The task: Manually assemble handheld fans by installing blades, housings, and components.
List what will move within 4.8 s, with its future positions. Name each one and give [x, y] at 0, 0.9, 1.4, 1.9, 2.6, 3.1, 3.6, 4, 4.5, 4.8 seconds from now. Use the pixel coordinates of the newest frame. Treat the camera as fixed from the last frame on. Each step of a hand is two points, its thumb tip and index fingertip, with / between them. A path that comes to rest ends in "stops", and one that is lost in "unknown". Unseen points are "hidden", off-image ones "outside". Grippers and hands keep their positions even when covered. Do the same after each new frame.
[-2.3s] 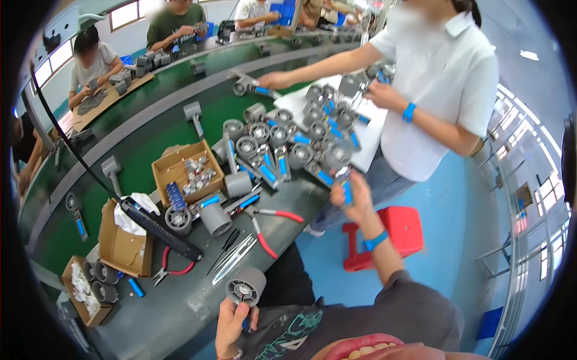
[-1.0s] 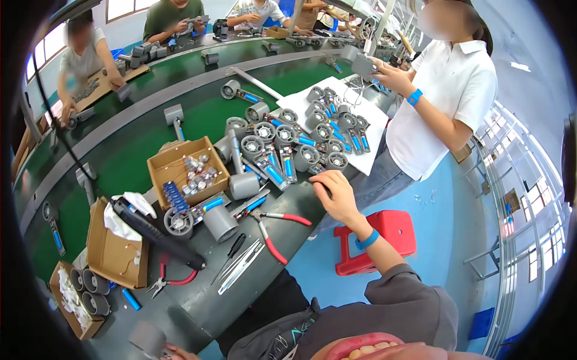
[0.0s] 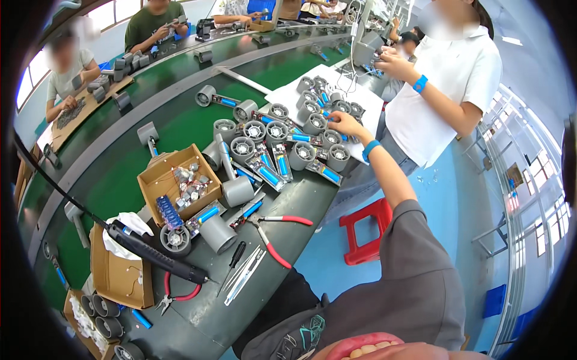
open gray fan with blue battery: [343, 112] [343, 112] [329, 104] [287, 136] [228, 239] [320, 192] [413, 269] [190, 319] [206, 339] [199, 335]
gray cylindrical motor housing: hidden hidden hidden [318, 107] hidden hidden hidden [228, 275] [205, 334] [195, 332]
left hand: [139, 356]/outside [255, 304]/[255, 301] [264, 304]/[263, 299] [269, 304]/[269, 301] [272, 297]/[271, 294] [280, 294]/[277, 290] [282, 296]/[280, 292] [247, 335]/[191, 338] [222, 338]/[178, 327] [215, 340]/[170, 324]
right hand: [327, 124]/[328, 118] [311, 114]/[314, 114] [311, 110]/[317, 105] [328, 125]/[303, 127] [289, 226]/[253, 208] [358, 262]/[327, 255] [361, 273]/[333, 274] [239, 294]/[242, 292] [213, 316]/[226, 334] [217, 328]/[211, 318]

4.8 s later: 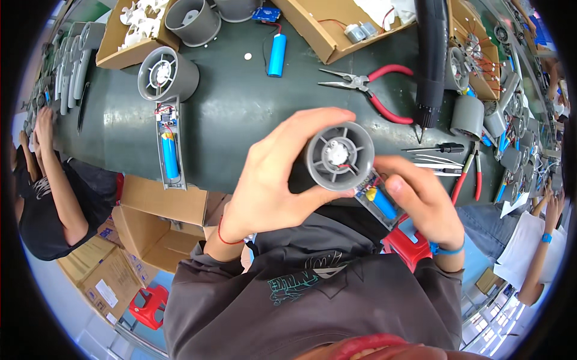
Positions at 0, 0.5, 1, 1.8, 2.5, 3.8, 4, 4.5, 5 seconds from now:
open gray fan with blue battery: [352, 169] [332, 153] [325, 156] [331, 160] [342, 160] [339, 158] [336, 157] [333, 154] [320, 169]
gray cylindrical motor housing: [340, 156] [329, 142] [345, 143] [357, 144] [365, 144] [317, 130] [315, 130] [327, 136] [342, 150]
left hand: [346, 190]/[345, 117] [331, 169]/[323, 98] [331, 172]/[339, 100] [342, 167]/[350, 102] [352, 165]/[358, 102] [331, 170]/[326, 97] [328, 167]/[323, 95] [329, 160]/[321, 102] [337, 172]/[331, 115]
right hand: [382, 188]/[370, 163] [357, 179]/[337, 119] [372, 164]/[355, 110] [378, 168]/[368, 107] [386, 171]/[373, 107] [354, 143]/[352, 151] [368, 145]/[378, 148] [358, 156]/[320, 111] [367, 173]/[329, 119]

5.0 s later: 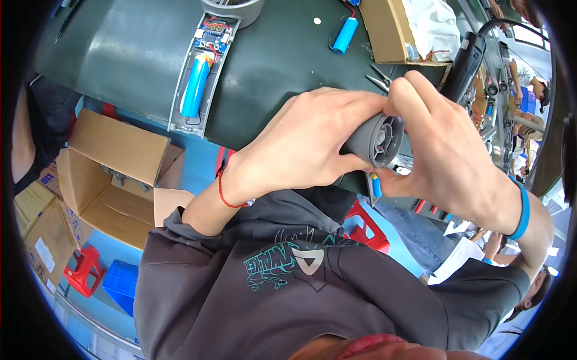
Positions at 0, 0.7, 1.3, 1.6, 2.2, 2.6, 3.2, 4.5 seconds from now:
open gray fan with blue battery: [368, 151] [374, 162] [371, 156] [376, 155] [301, 75] stops
gray cylindrical motor housing: [385, 140] [388, 152] [403, 151] [438, 142] [388, 153] [390, 162] [393, 162] [395, 164]
left hand: [366, 158]/[386, 109] [369, 168]/[391, 119] [366, 170]/[393, 115] [367, 164]/[394, 117] [293, 97]/[338, 16] [374, 172]/[396, 129] [382, 163]/[396, 125] [378, 161]/[391, 123]
right hand: [395, 165]/[398, 113] [403, 178]/[408, 128] [424, 187]/[429, 128] [453, 185]/[464, 120] [375, 180]/[395, 128] [377, 181]/[401, 141] [388, 159]/[394, 136] [391, 166]/[396, 138]

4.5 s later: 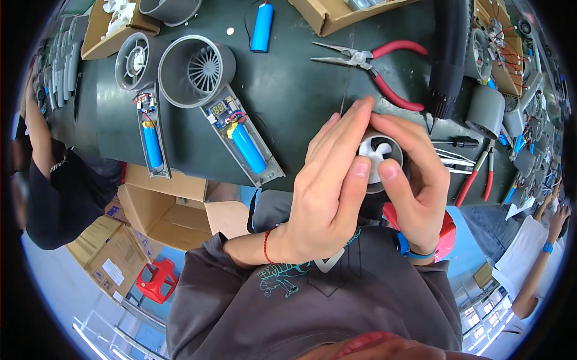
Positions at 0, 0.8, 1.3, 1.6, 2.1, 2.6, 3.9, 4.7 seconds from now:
open gray fan with blue battery: [216, 101] [216, 101] [216, 101] [216, 101] [216, 101] [216, 101] [301, 90] [325, 129]
gray cylindrical motor housing: [380, 160] [380, 160] [380, 159] [381, 159] [376, 162] [378, 161] [347, 27] [337, 100]
left hand: [352, 161]/[362, 106] [358, 165]/[366, 104] [352, 170]/[367, 103] [354, 170]/[370, 103] [362, 173]/[367, 103] [361, 173]/[369, 103] [312, 146]/[288, 106] [328, 181]/[306, 133]
right hand: [379, 163]/[378, 123] [379, 164]/[375, 124] [378, 167]/[374, 122] [378, 172]/[376, 126] [385, 162]/[375, 123] [387, 164]/[381, 123] [312, 9]/outside [303, 62]/[359, 70]

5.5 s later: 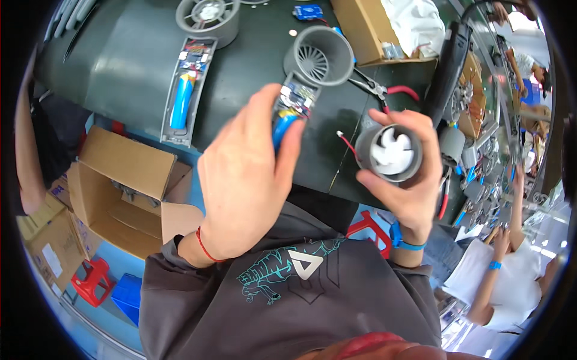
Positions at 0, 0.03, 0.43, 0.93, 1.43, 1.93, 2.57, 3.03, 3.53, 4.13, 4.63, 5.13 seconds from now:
gray cylindrical motor housing: [389, 151] [383, 153] [380, 157] [360, 153] [364, 101] stops
white fan blade: [392, 151] [385, 153] [378, 160] [372, 155] [411, 182] [375, 197] [375, 204] [365, 170] [349, 150] stops
white utility knife: hidden hidden hidden hidden hidden [397, 175] [440, 181] [395, 171] [407, 168] stops
small black screwdriver: [424, 164] [424, 164] [424, 164] [424, 164] [424, 164] [424, 164] [424, 164] [424, 164] [418, 156] [418, 145] [417, 262] [442, 255]
assembled gray fan with grille: hidden hidden hidden hidden hidden hidden hidden hidden hidden [466, 215] [469, 214] [435, 229]
left hand: [295, 133]/[276, 93] [289, 130]/[272, 90] [361, 184]/[384, 121] [354, 165]/[364, 132] [360, 179]/[381, 119] [366, 190]/[374, 180] [368, 196]/[373, 186] [366, 172]/[372, 146] [346, 172]/[367, 152] [448, 222]/[471, 196] [459, 220]/[474, 205] [453, 231]/[437, 179]
right hand: [359, 182]/[393, 107] [352, 180]/[385, 117] [380, 172]/[382, 150] [379, 166]/[384, 142] [399, 193]/[414, 170] [404, 189]/[411, 175] [431, 187]/[447, 164] [392, 179]/[401, 162] [423, 172]/[428, 160] [414, 167]/[427, 152] [419, 261]/[418, 252] [441, 256]/[440, 242]

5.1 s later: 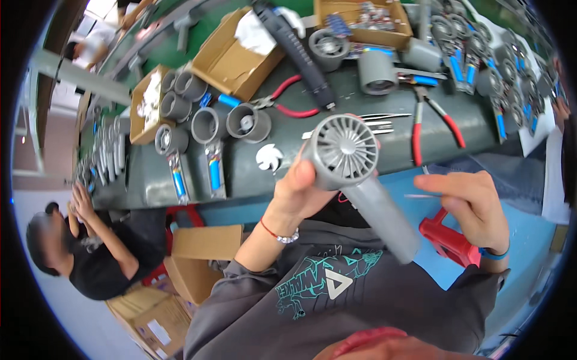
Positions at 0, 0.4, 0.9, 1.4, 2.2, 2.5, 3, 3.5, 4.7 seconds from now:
small black screwdriver: [431, 196] [356, 166] [357, 167] [342, 171] [382, 115] [389, 107] stops
assembled gray fan with grille: [359, 173] [296, 182] [286, 173] [296, 180] [283, 183] [327, 133] [385, 118] [513, 303] hidden
left hand: [301, 166]/[357, 121] [258, 145]/[321, 141] [251, 141]/[319, 146] [258, 140]/[322, 147] [246, 151]/[303, 146] [296, 116]/[319, 102] [407, 121]/[359, 90] [393, 159]/[395, 129] [389, 165]/[392, 160]
right hand: [447, 197]/[420, 182] [369, 164]/[337, 153] [368, 164]/[330, 153] [348, 167]/[314, 140] [386, 123]/[370, 113] [362, 167]/[356, 135] [377, 168]/[385, 133] unknown

